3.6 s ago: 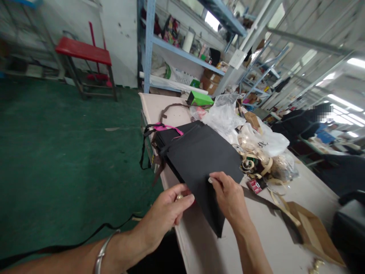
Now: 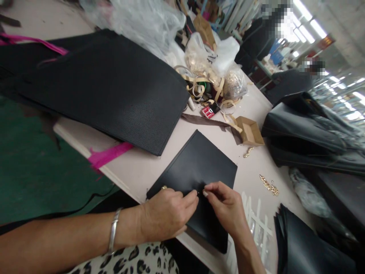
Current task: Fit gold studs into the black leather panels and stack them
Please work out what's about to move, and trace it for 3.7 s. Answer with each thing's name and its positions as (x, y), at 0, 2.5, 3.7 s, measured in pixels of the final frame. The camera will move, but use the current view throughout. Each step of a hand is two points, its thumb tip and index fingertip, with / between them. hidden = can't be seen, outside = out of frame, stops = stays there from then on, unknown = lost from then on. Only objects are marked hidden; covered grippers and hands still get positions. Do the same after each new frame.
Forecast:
black leather panel: (197, 186) (324, 271) (324, 271)
bunch of gold studs: (164, 188) (208, 226) (188, 203)
left hand: (185, 227)/(197, 202) (214, 233)/(225, 201) (190, 198)/(200, 180)
right hand: (206, 193)/(204, 192) (318, 273)/(314, 258) (196, 202)/(189, 190)

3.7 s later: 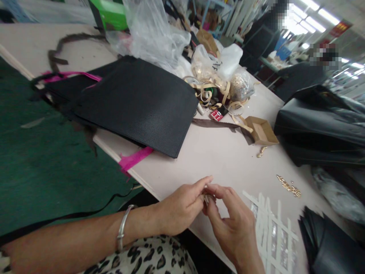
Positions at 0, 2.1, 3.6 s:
black leather panel: (140, 103) (140, 103) (185, 183)
bunch of gold studs: (206, 199) (128, 194) (152, 199)
left hand: (207, 195)/(215, 179) (148, 159)/(155, 157) (170, 204)/(169, 206)

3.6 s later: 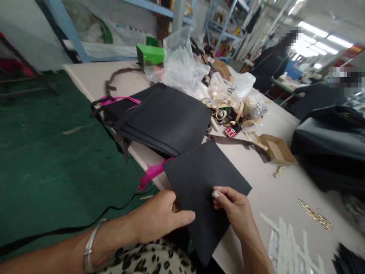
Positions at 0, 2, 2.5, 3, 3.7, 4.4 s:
black leather panel: (206, 194) hidden hidden (234, 202) (232, 207) (229, 204)
bunch of gold studs: (176, 206) hidden hidden (194, 199) (196, 204) (197, 206)
right hand: (214, 191)/(213, 191) (311, 204)/(304, 196) (294, 191)/(295, 192) (296, 195)/(300, 198) (238, 213)/(235, 215) (234, 210)/(233, 215)

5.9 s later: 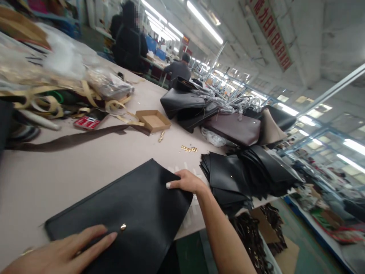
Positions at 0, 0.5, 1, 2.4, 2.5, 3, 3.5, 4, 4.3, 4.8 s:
black leather panel: (125, 221) (228, 173) (214, 170) stops
black leather panel: (5, 126) (5, 126) (5, 126) (5, 126) (5, 126) (5, 126) (5, 126) (5, 126) (5, 126) outside
bunch of gold studs: hidden hidden (53, 250) outside outside outside outside hidden hidden hidden
gold stud: (123, 227) (227, 161) hidden hidden hidden hidden hidden hidden hidden hidden
right hand: (168, 186)/(171, 182) (246, 176)/(247, 182) (179, 194)/(182, 186) unknown

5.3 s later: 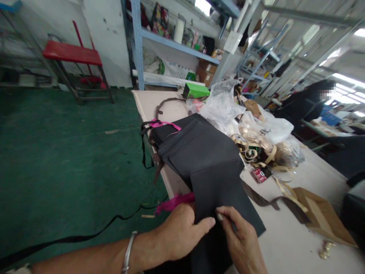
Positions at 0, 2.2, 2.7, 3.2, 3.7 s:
black leather panel: (222, 213) hidden outside outside outside
right hand: (221, 215)/(217, 213) outside outside outside outside

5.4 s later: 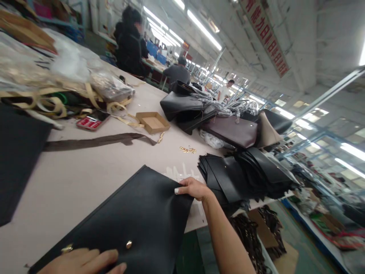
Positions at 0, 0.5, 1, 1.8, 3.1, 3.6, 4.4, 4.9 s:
black leather panel: (128, 232) (228, 172) (181, 169) (181, 169) (181, 169) hidden hidden hidden
black leather panel: (18, 156) (18, 156) (18, 156) (18, 156) (18, 156) (18, 156) outside outside
bunch of gold studs: hidden hidden hidden (49, 230) outside outside hidden hidden
gold stud: (129, 244) (231, 159) (221, 169) hidden hidden hidden hidden hidden
right hand: (177, 192)/(179, 191) (240, 182)/(243, 191) (206, 196)/(209, 201) (54, 226)/(52, 216) (18, 231)/outside outside outside outside

